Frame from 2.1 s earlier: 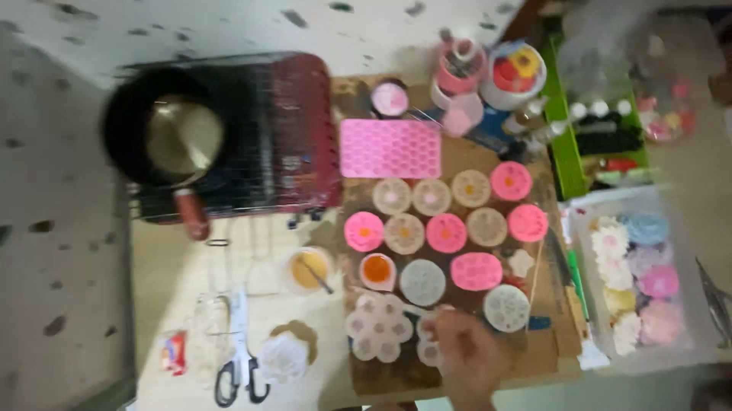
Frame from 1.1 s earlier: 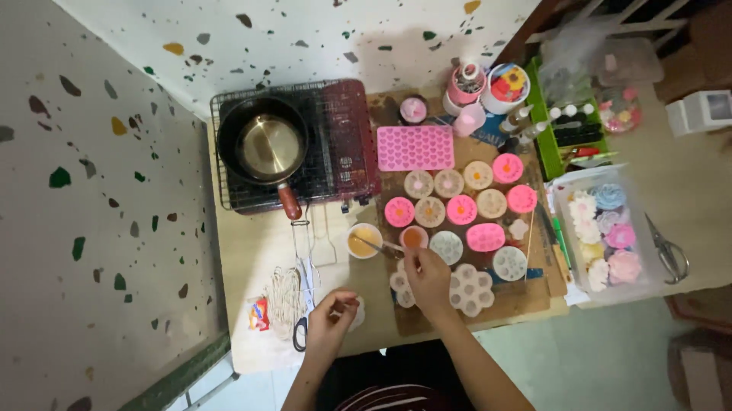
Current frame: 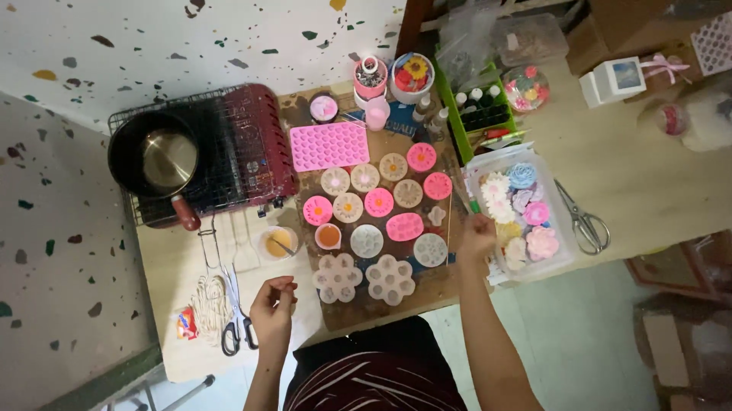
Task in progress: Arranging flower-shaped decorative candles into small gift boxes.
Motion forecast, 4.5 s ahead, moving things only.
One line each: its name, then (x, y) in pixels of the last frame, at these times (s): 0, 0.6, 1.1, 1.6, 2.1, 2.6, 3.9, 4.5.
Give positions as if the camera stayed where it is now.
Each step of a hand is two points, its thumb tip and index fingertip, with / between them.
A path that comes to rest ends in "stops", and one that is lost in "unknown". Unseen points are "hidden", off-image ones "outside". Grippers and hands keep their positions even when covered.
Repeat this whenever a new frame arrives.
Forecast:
left hand: (289, 288)/(291, 282) (270, 287)/(259, 277) (282, 258)/(254, 236) (285, 255)/(263, 238) stops
right hand: (473, 217)/(477, 217) (341, 255)/(339, 239) (271, 255)/(260, 245) (275, 249)/(272, 241) (279, 247)/(279, 242) (274, 244)/(276, 240) (275, 254)/(277, 247) (276, 248)/(280, 244)

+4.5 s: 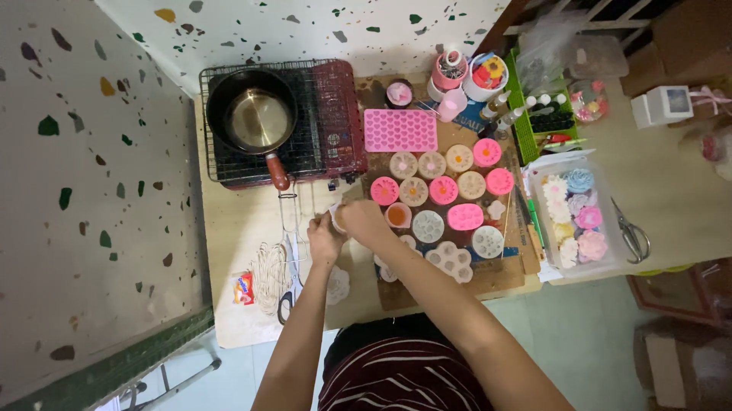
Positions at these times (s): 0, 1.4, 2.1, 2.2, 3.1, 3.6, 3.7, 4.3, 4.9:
small metal spoon: hidden hidden (353, 215) (357, 215) (365, 232) (361, 238) (361, 236) (368, 237) (364, 230)
right hand: (348, 220)/(351, 217) (343, 220)/(347, 218) (357, 216)/(359, 213) (364, 218)/(365, 215) (382, 261)/(377, 248) (379, 264)/(370, 250) (378, 266)/(371, 254) (387, 263)/(388, 255) (386, 262)/(391, 263)

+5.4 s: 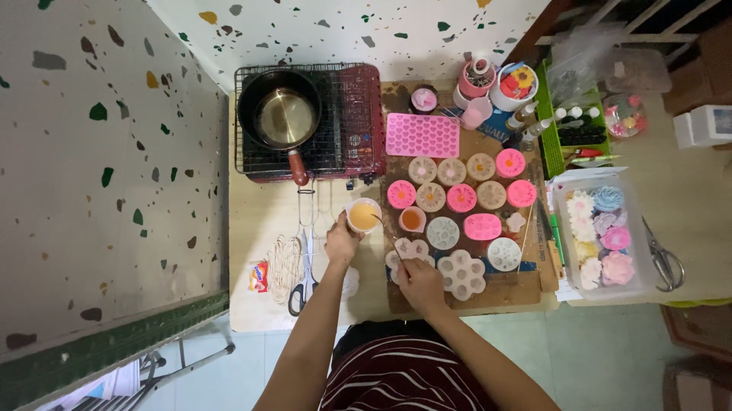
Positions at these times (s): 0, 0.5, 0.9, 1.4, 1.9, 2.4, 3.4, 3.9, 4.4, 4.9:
small metal spoon: (390, 237) (386, 232) (380, 235) (383, 237) (379, 236) (386, 229) hidden hidden (387, 215) (387, 215)
white cup of yellow wax: (364, 216) (362, 215) (363, 215) (362, 214) (362, 214) (360, 216) hidden hidden (383, 219) (383, 219)
left hand: (363, 236)/(345, 210) (361, 234)/(344, 209) (361, 234)/(344, 209) (361, 234)/(343, 209) (361, 234)/(345, 211) (358, 233)/(343, 214) (359, 269)/(362, 264) (367, 275)/(368, 272) (368, 272)/(369, 272) (384, 269)/(387, 282)
right hand: (399, 265)/(403, 266) (399, 262)/(401, 263) (399, 267)/(406, 271) (399, 270)/(407, 272) (397, 265)/(398, 264) (398, 251)/(400, 251) (360, 218)/(361, 215) (362, 220)/(363, 219) (460, 221)/(462, 217) (478, 235)/(502, 216)

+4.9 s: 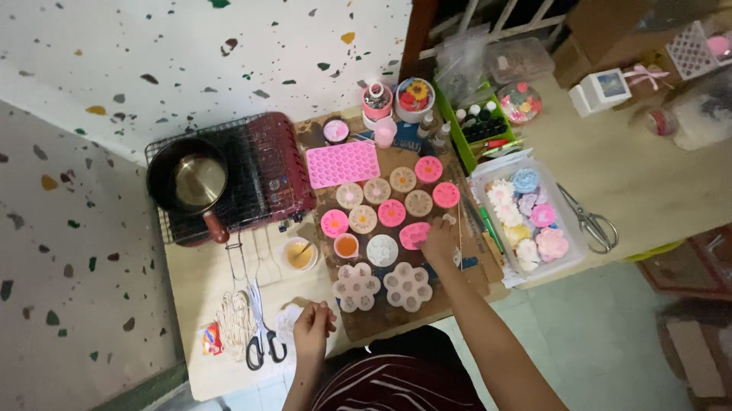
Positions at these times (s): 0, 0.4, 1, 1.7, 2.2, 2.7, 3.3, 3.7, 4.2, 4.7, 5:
pink oval silicone mold: (416, 235) (431, 239) (433, 277) (408, 271) (419, 264) (421, 262) (424, 242) (417, 235) (413, 231) (407, 225) (407, 225)
left hand: (322, 303)/(329, 315) (357, 287)/(360, 281) (399, 280)/(395, 227) (403, 281)/(372, 243) (394, 269)/(365, 235) (401, 268)/(374, 234) (287, 269)/(310, 300) (277, 269)/(306, 294) (407, 263)/(393, 231) (389, 265)/(398, 234) (325, 266)/(351, 250)
right hand: (417, 244)/(434, 221) (444, 238)/(444, 230) (467, 275)/(461, 242) (421, 279)/(422, 265) (501, 282)/(481, 261) (477, 259)/(469, 234) (428, 241)/(436, 238) (421, 233)/(431, 222) (422, 224)/(414, 217) (388, 271)/(371, 248) (331, 292)/(313, 270)

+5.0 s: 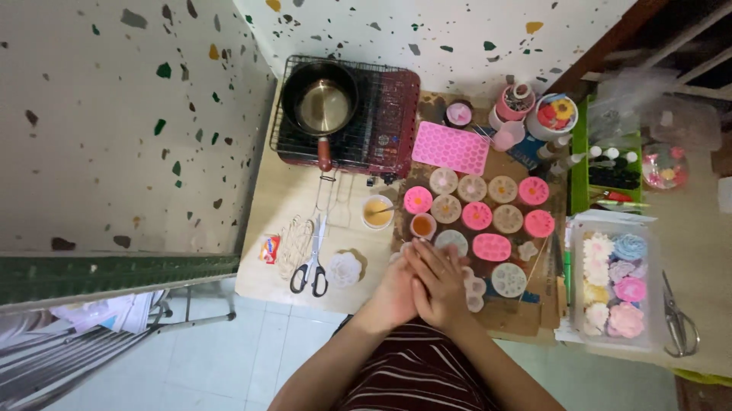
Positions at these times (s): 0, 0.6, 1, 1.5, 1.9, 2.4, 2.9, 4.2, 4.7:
small metal spoon: (384, 210) (382, 211) hidden hidden hidden hidden hidden (438, 225) hidden
left hand: (409, 248)/(440, 246) (322, 247)/(319, 236) (376, 245)/(364, 216) (384, 248)/(372, 215) (382, 249)/(369, 214) (380, 251)/(369, 214) (379, 251)/(372, 219) (394, 268)/(400, 230) (396, 266)/(411, 226)
right hand: (415, 277)/(409, 249) (387, 212)/(391, 212) (384, 217)/(387, 214) (387, 219)/(388, 216) (383, 218)/(388, 216) (384, 216)/(386, 213) (385, 219)/(386, 215) (459, 229)/(461, 226) (426, 229)/(430, 226)

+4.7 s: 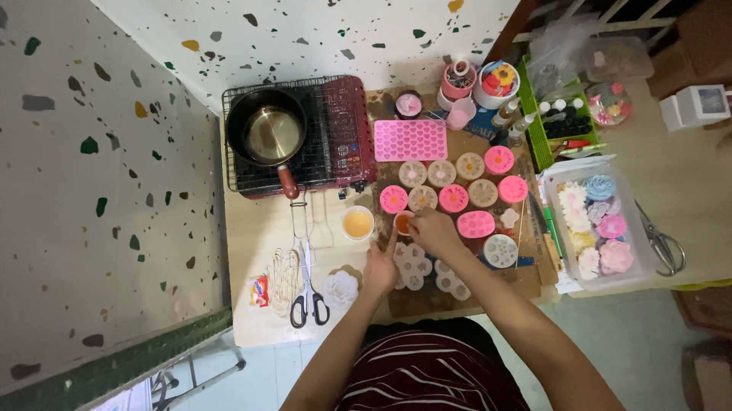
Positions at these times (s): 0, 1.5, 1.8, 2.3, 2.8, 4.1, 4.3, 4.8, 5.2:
small metal spoon: hidden hidden (418, 227) (421, 240) (420, 243) (417, 238) (416, 233) (415, 233) (425, 236)
left hand: (391, 270)/(395, 227) (392, 267)/(395, 228) (392, 265)/(396, 227) (391, 265)/(395, 229) (389, 263)/(394, 228) (395, 281)/(395, 267) (390, 300)/(384, 300) (381, 286)/(374, 297) (381, 281)/(377, 284)
right hand: (411, 227)/(414, 223) (412, 225)/(414, 222) (425, 239)/(424, 230) (437, 265)/(428, 251) (438, 267)/(428, 255) (429, 259)/(424, 245) (428, 254)/(424, 240) (429, 250)/(428, 238) (429, 267)/(434, 270)

